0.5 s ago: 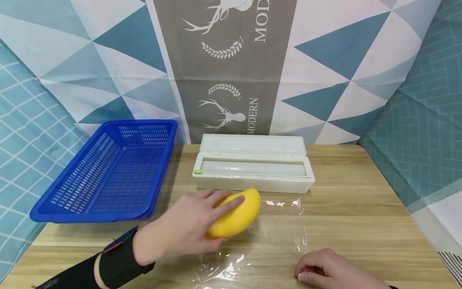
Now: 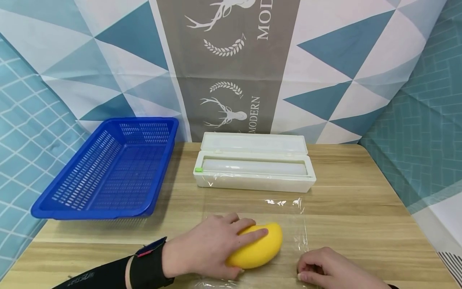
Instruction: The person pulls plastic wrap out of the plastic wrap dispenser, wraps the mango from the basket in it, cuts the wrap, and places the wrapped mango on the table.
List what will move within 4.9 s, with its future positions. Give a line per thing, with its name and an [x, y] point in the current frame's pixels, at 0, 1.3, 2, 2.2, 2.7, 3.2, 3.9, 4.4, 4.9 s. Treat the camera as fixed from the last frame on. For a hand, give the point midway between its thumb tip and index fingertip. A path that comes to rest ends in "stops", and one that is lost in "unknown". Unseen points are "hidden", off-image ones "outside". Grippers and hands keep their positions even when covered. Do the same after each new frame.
yellow mango: [253, 246] [263, 270] stops
left hand: [252, 254] [267, 285] stops
right hand: [300, 282] outside outside [289, 283] [279, 259] [273, 253] [279, 258] [285, 249] [282, 260]

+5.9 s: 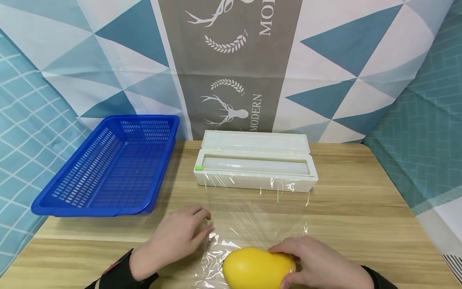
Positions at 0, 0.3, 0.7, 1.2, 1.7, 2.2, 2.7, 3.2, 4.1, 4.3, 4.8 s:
yellow mango: [260, 269] [259, 268] [260, 268] [259, 267] [260, 267] [260, 263] [261, 262] [260, 251] [262, 240] [260, 239] [257, 236]
clear plastic wrap sheet: [255, 229] [255, 228] [257, 228] [255, 228] [256, 228] [255, 224] [256, 223] [256, 219] [257, 214] stops
left hand: [208, 228] [209, 227] [212, 256] outside outside [225, 277] [232, 267] [238, 252] [243, 231] [241, 232] [236, 231]
right hand: [271, 272] [271, 271] [272, 271] [272, 271] [273, 271] [273, 270] [273, 264] [273, 248] [281, 228] [273, 239] [263, 244]

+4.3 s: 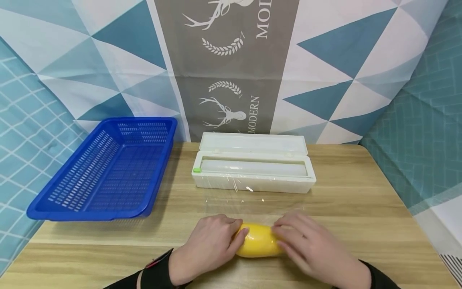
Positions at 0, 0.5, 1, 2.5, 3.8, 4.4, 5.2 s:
yellow mango: [258, 241] [255, 238] [255, 237] [259, 226] [259, 222] [258, 219] [262, 217]
clear plastic wrap sheet: [254, 215] [253, 214] [254, 213] [255, 208] [255, 206] [255, 205] [258, 202]
left hand: [239, 234] [235, 234] [244, 223] [245, 226] [239, 224] [236, 222] [254, 223]
right hand: [271, 241] [261, 247] [261, 244] [264, 229] [266, 226] [266, 223] [266, 220]

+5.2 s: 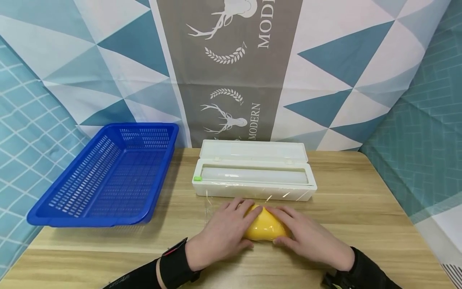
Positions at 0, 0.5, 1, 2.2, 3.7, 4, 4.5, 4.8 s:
yellow mango: [263, 223] [262, 221] [260, 220] [260, 219] [262, 205] [262, 204] stops
clear plastic wrap sheet: [259, 209] [259, 208] [259, 208] [258, 207] [260, 200] stops
left hand: [255, 229] [251, 226] [251, 224] [246, 221] [242, 209] [241, 210] [241, 207] [242, 203]
right hand: [266, 227] [268, 220] [260, 226] [264, 226] [271, 208] [271, 207] [272, 206] [272, 201]

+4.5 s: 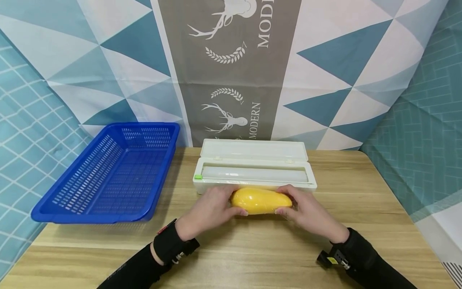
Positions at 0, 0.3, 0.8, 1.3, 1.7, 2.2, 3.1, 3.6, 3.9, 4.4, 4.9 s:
left hand: [241, 205] [242, 201] [241, 201] [238, 201] [238, 200] [239, 199] [250, 209] [247, 208] stops
right hand: [272, 204] [272, 199] [272, 199] [271, 199] [271, 199] [271, 200] [276, 204] [281, 199] [274, 200] [267, 211] [268, 210]

